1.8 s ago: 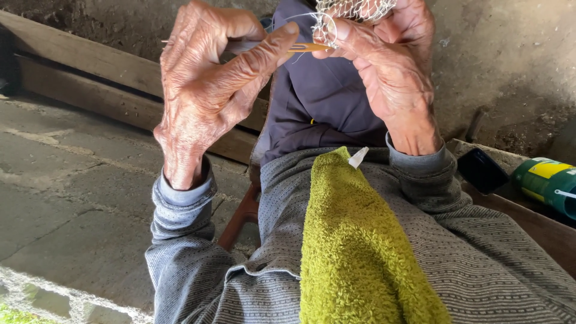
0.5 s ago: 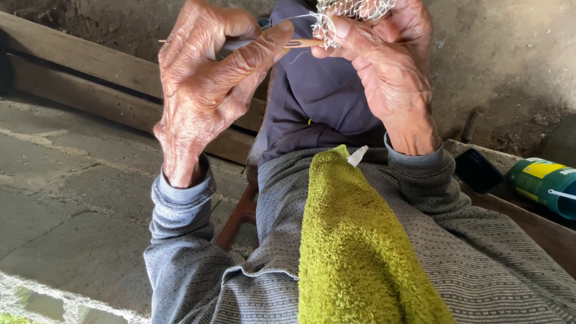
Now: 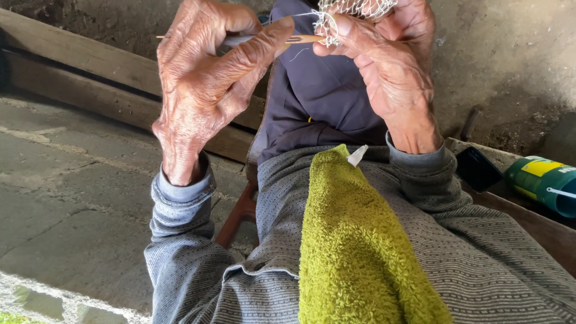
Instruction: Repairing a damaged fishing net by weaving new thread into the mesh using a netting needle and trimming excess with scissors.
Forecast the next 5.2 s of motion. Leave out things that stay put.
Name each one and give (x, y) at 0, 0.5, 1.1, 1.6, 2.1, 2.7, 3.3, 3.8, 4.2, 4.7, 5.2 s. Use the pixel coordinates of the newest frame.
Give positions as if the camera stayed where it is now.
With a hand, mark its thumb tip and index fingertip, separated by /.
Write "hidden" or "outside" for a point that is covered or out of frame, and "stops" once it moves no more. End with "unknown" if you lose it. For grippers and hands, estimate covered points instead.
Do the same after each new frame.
wooden netting needle with white thread: (240, 40) (246, 40) (298, 57) (194, 152) (293, 79) (284, 33) (269, 37) (250, 57) (231, 84) (243, 71) (299, 79)
white mesh fishing net: (351, 10) (350, 12) (349, 11) (354, 1) (368, 1) (365, 12) (364, 8) (345, 1) outside outside outside
left hand: (283, 36)/(287, 27) (289, 39)/(297, 29) (356, 53)/(333, 63) (202, 146)/(243, 148) (324, 69)/(321, 49) (326, 31)/(324, 42) (302, 29)/(310, 33) (281, 40)/(293, 44) (226, 58)/(277, 41) (241, 32)/(284, 26) (303, 43)/outside
right hand: (336, 24)/(358, 7) (335, 24)/(351, 13) (344, 46)/outside (332, 6)/(336, 6) outside (339, 16)/outside (339, 9)/outside outside outside outside (374, 39)/outside

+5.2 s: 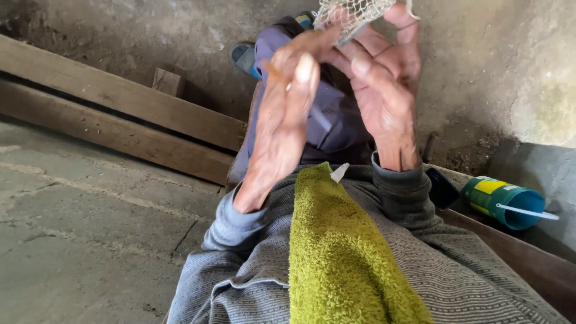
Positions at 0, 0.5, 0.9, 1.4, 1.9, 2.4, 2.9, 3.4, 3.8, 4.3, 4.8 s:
wooden netting needle with white thread: (295, 95) (330, 70) (355, 52) (384, 32) (409, 32) (462, 32) (514, 36) (575, 60) outside (542, 105) (483, 109)
white mesh fishing net: (358, 14) (357, 18) (356, 22) (355, 26) (377, 8) outside (477, 13) (519, 40) (549, 55) (515, 57) (463, 58)
yellow-handled scissors: hidden hidden hidden hidden hidden hidden hidden (307, 136) (312, 116) (373, 86) (421, 109)
left hand: (303, 62)/(330, 25) (347, 36)/(359, 36) (345, 62)/(345, 59) (277, 85)/(280, 80) (287, 140)/(294, 140) (298, 145)/(304, 146) (303, 141)/(300, 141) (304, 140)/(312, 139) (307, 126)/(312, 116) (380, 110)/(387, 85) (426, 132)/(433, 105)
right hand: (357, 64)/(380, 20) (329, 104)/(341, 27) (337, 59)/(340, 43) (372, 39)/(373, 37) (404, 40)/(403, 28) (475, 23)/(466, 22) (502, 53)/(504, 26) (554, 73)/(560, 53) outside (560, 95)/(543, 92) (500, 89)/(492, 89)

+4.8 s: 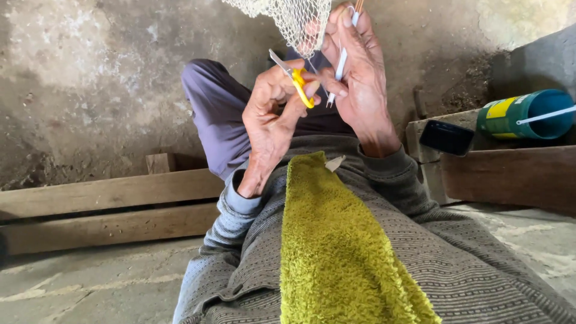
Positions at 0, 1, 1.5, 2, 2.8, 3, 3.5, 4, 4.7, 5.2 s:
wooden netting needle with white thread: (347, 47) (339, 63) (335, 70) (331, 71) (293, 76) (297, 73) (321, 71) (323, 75) (324, 75) (329, 75)
white mesh fishing net: (295, 16) (290, 38) (288, 49) (280, 53) (248, 53) (253, 53) (282, 48) (283, 50) (278, 48) (285, 44)
yellow-handled scissors: (293, 76) (269, 90) (282, 103) (269, 93) (256, 97) (261, 97) (273, 95) (274, 104) (271, 94) (273, 92)
left hand: (314, 93)/(299, 68) (292, 100)/(273, 83) (301, 108)/(283, 91) (289, 100)/(269, 88) (277, 103)/(256, 89) (278, 102)/(258, 90) (281, 109)/(272, 86) (269, 122)/(276, 95) (264, 108)/(276, 86) (256, 106)/(280, 80)
right hand: (346, 23)/(340, 27) (344, 34)/(328, 63) (339, 45)/(327, 79) (333, 39)/(316, 52) (277, 73)/(272, 78) (276, 84)/(272, 77) (295, 76)/(294, 77) (295, 78)/(296, 76) (297, 78)/(295, 75) (303, 74)/(301, 73)

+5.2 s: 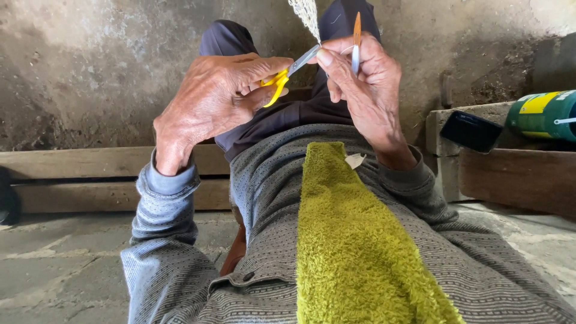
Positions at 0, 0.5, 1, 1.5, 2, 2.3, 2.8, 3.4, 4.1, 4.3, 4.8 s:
wooden netting needle with white thread: (356, 59) (357, 59) (357, 60) (351, 62) (347, 60) (343, 60) (346, 61) (358, 63) (367, 60) (364, 61) (359, 58)
yellow-handled scissors: (286, 74) (291, 69) (291, 65) (280, 71) (203, 148) (210, 184) (226, 165) (250, 69) hidden hidden hidden
left hand: (266, 89)/(295, 61) (269, 84)/(298, 57) (271, 73)/(293, 55) (263, 82)/(281, 64) (194, 146)/(205, 145) (214, 188)/(215, 187) (227, 162)/(232, 162) (244, 83)/(252, 55) (312, 107)/(324, 99) (314, 99)/(316, 92) (315, 95)/(321, 93)
right hand: (324, 56)/(321, 53) (326, 53)/(324, 54) (326, 54)/(328, 52) (323, 58)/(324, 57) (322, 51)/(324, 58) (317, 53)/(320, 59) (321, 55)/(323, 60) (335, 53)/(334, 57) (344, 51)/(342, 54) (342, 53)/(340, 55) (342, 46)/(338, 47)

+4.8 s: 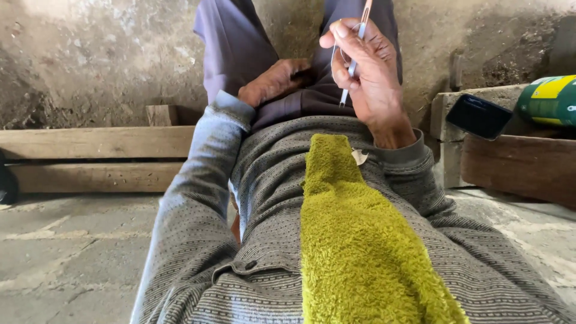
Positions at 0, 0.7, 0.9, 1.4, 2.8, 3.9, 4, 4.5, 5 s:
wooden netting needle with white thread: (357, 45) outside outside (204, 17) (57, 26) outside outside outside outside
left hand: (311, 82)/(318, 79) (329, 47)/(326, 3) (305, 26)/outside (222, 9)/(237, 16) outside outside outside outside outside
right hand: (339, 31)/(334, 32) outside outside outside outside outside outside outside outside

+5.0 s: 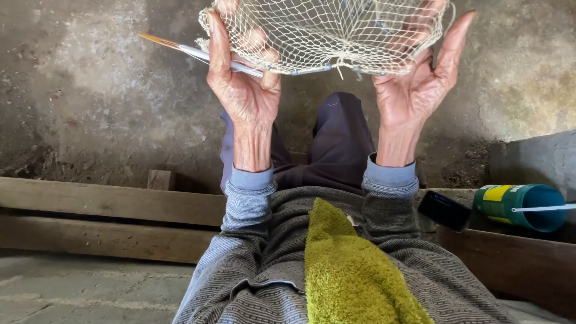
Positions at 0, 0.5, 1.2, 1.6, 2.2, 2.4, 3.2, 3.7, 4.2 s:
wooden netting needle with white thread: (203, 55) (258, 60) (278, 64) (244, 69) (232, 73) (225, 84) (222, 86) (213, 91) (193, 92)
white mesh fishing net: (326, 34) (289, 35) (305, 37) (352, 32) (342, 51) (333, 51) (324, 54) (337, 44) (368, 43)
left hand: (214, 30)/(230, 6) (296, 35)/(308, 14) (308, 46)/(325, 29) (268, 46)/(271, 25) (260, 58)/(268, 46) (252, 69)/(252, 54) (248, 72)/(245, 54) (220, 69)/(235, 76) (198, 72)/(202, 53)
right hand: (433, 46)/(454, 8) (364, 45)/(310, 40) (372, 47)/(355, 28) (453, 50)/(443, 13) (429, 68)/(410, 43) (422, 59)/(398, 38) (408, 61)/(394, 45) (435, 61)/(420, 36) outside/(575, 30)

